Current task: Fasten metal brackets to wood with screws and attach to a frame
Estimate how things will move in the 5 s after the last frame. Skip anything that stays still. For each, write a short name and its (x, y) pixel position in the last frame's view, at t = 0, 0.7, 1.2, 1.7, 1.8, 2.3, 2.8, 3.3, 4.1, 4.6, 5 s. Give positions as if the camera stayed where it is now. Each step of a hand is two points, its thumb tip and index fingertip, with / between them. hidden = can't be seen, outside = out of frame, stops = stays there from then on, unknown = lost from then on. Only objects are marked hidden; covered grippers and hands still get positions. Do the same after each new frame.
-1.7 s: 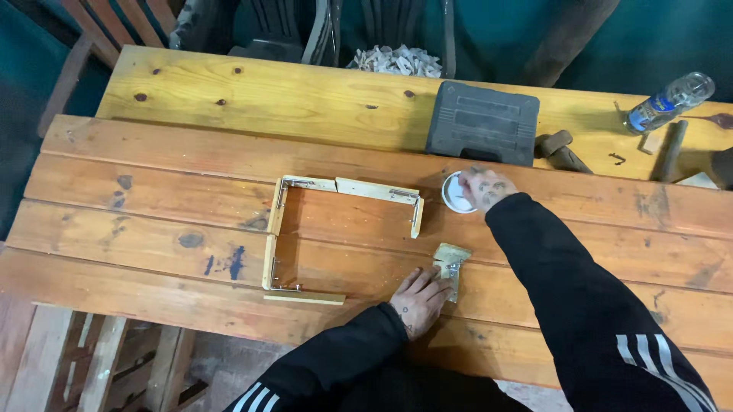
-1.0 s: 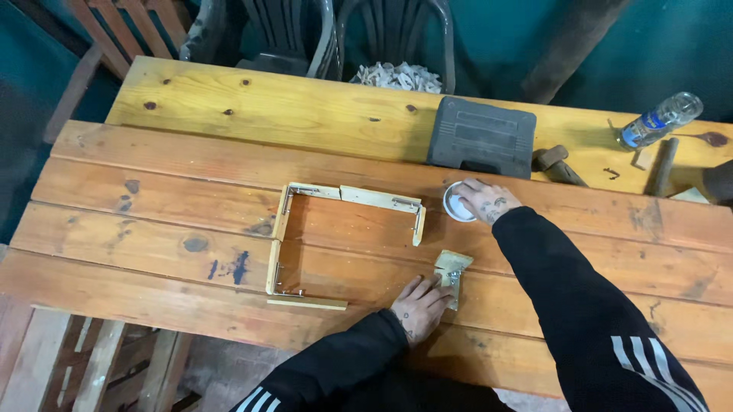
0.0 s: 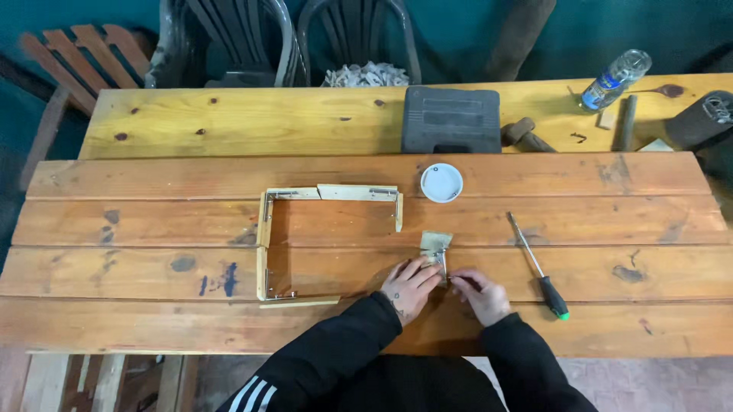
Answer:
screwdriver with black and green handle: (541, 272) (541, 272) (541, 272) (541, 272) (541, 272) (561, 277) (511, 283) (473, 286) (468, 277) (473, 278) (479, 281)
left hand: (434, 289)/(442, 276) (429, 290)/(431, 287) (426, 279)/(433, 278) (443, 286)/(439, 278) (443, 283)/(439, 276) (448, 286)/(444, 278) (445, 281)/(442, 278) (446, 280)/(442, 278) (445, 280)/(440, 277) (444, 288)/(443, 272) (443, 285)/(443, 279)
right hand: (452, 278)/(452, 273) (442, 282)/(449, 281) (443, 279)/(452, 279) (441, 287)/(451, 286) (447, 285)/(454, 282) (570, 289)/(587, 283) (529, 280)/(549, 272) (491, 300)/(475, 274) (468, 281)/(484, 260) (485, 279)/(481, 265) (509, 288)/(489, 269)

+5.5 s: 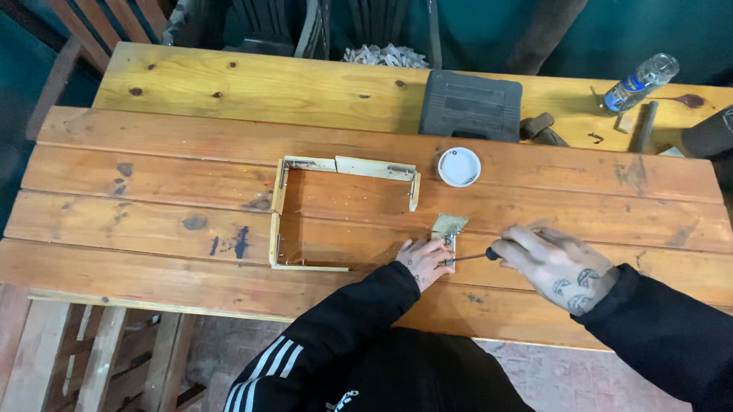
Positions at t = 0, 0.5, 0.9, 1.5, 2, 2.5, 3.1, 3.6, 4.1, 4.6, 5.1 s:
screwdriver with black and green handle: (491, 254) (526, 251) (505, 227) (489, 224) (464, 211) (462, 212) (477, 205) (468, 245) (463, 239) (463, 244) (541, 241)
left hand: (452, 269)/(451, 258) (451, 265)/(450, 254) (454, 264)/(453, 245) (453, 261)/(452, 245) (453, 265)/(457, 243) (455, 266)/(457, 242) (455, 267)/(458, 245) (449, 269)/(454, 255) (457, 262)/(456, 246) (448, 259)/(453, 246) (458, 266)/(457, 240)
right hand: (506, 258)/(498, 247) (537, 259)/(551, 232) (524, 239)/(527, 217) (510, 231)/(499, 215) (470, 213)/(471, 205) (470, 215)/(462, 201) (471, 215)/(489, 203) (489, 258)/(480, 259) (476, 249)/(472, 243) (492, 257)/(473, 262) (569, 246)/(575, 237)

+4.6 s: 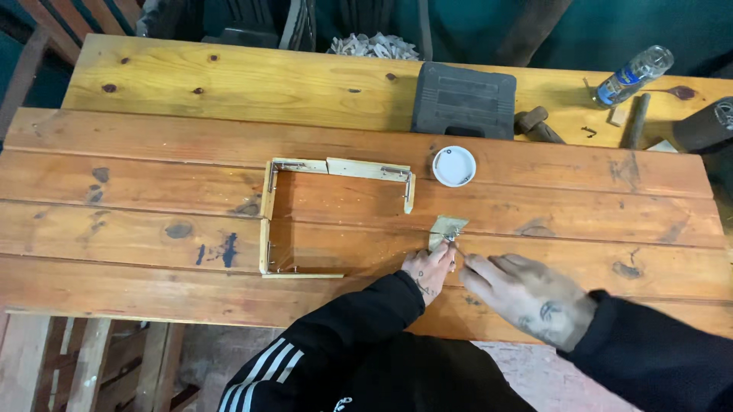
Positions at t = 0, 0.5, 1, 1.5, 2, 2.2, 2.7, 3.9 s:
screwdriver with black and green handle: (465, 257) (542, 246) (516, 249) (521, 253) (521, 253) (521, 253) (583, 254) (512, 228)
right hand: (495, 269)/(476, 274) (569, 251)/(575, 241) (534, 253)/(536, 245) (456, 252)/(449, 247) (454, 257)/(452, 255) (472, 256)/(468, 250) (598, 263)/(614, 252) (525, 216)/(538, 214)

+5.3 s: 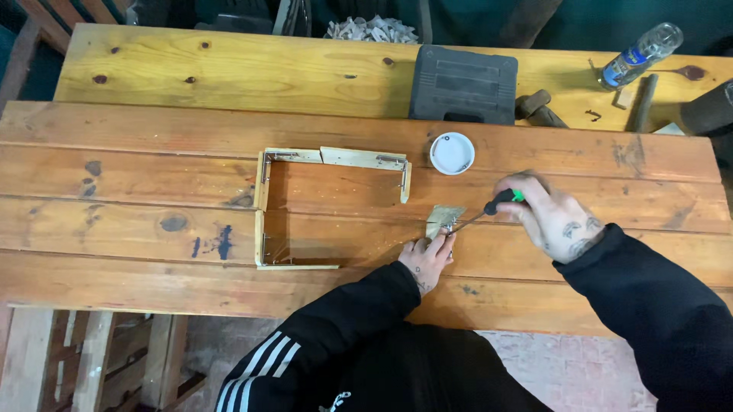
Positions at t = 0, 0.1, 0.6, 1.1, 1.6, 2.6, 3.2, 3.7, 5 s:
screwdriver with black and green handle: (489, 209) (491, 210) (486, 217) (514, 213) (537, 229) (566, 175) stops
small wooden corner piece with metal bracket: (443, 225) (443, 226) (444, 227) (443, 225) (443, 224) (450, 251) (460, 250) stops
left hand: (453, 257)/(454, 234) (453, 257)/(454, 234) (450, 259)/(452, 234) (452, 258)/(452, 238) (459, 260)/(451, 243) (447, 231)/(466, 215) (452, 241)/(453, 227) (443, 237)/(439, 227) (441, 240)/(434, 236)
right hand: (500, 204)/(498, 182) (497, 204)/(502, 185) (497, 223)/(500, 200) (531, 215)/(557, 203) (540, 255)/(567, 250) (453, 265)/(463, 258) (462, 249)/(465, 242) (466, 237)/(469, 231) (468, 263)/(457, 253)

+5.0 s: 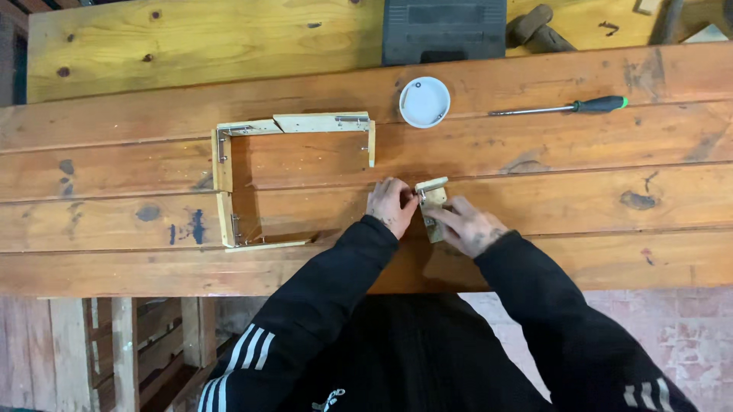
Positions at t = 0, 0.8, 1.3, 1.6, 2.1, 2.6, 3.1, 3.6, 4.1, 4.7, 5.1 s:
small wooden corner piece with metal bracket: (433, 207) (431, 209) (429, 208) (428, 207) (428, 209) (423, 202) (425, 201) (418, 198) (414, 201) (413, 200) (425, 207)
small dark screw: hidden (446, 209) hidden hidden hidden (414, 196) (413, 199) (413, 200) (412, 204) stops
left hand: (416, 202)/(407, 199) (431, 241)/(421, 220) (432, 236)/(421, 220) (431, 236)/(419, 219) (432, 238)/(420, 221) (422, 232)/(416, 225) (419, 228)/(415, 225) (419, 225)/(414, 224) (418, 228)/(410, 225) (415, 227)/(408, 229) (428, 240)/(416, 227)
right hand: (443, 225)/(429, 216) (455, 217)/(456, 207) (485, 215)/(483, 205) (506, 207)/(502, 206) (490, 210)/(498, 201) (437, 205)/(433, 198) (426, 205)/(432, 202) (431, 205)/(434, 204) (434, 204)/(437, 206) (426, 206)/(437, 203) (515, 165)/(519, 163)

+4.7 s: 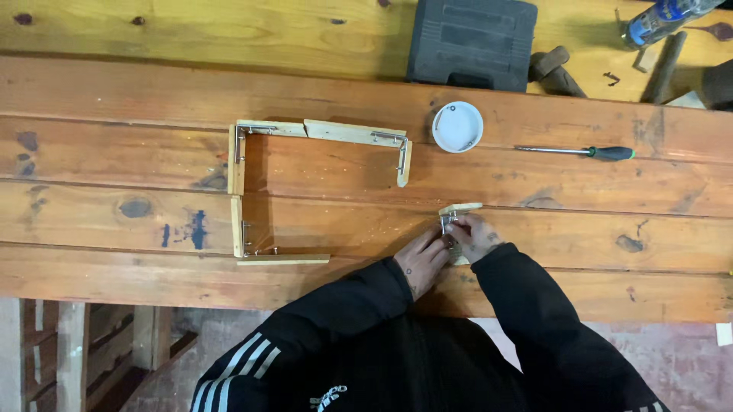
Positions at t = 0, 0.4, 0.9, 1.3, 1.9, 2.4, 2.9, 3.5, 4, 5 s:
screwdriver with black and green handle: (580, 151) (580, 151) (582, 172) (662, 234) (538, 239) (523, 235) (497, 252) (494, 251) (501, 233) (494, 239)
left hand: (455, 256)/(445, 256) (461, 268)/(450, 253) (458, 271)/(453, 241) stops
right hand: (443, 225)/(452, 223) (536, 198)/(541, 197) (599, 186)/(604, 168) (725, 255)/outside (567, 233)/(591, 230) (542, 232)/(562, 226) (553, 261)/(523, 246) (514, 265)/(502, 239) (503, 235)/(541, 226) (539, 252)/(501, 243)

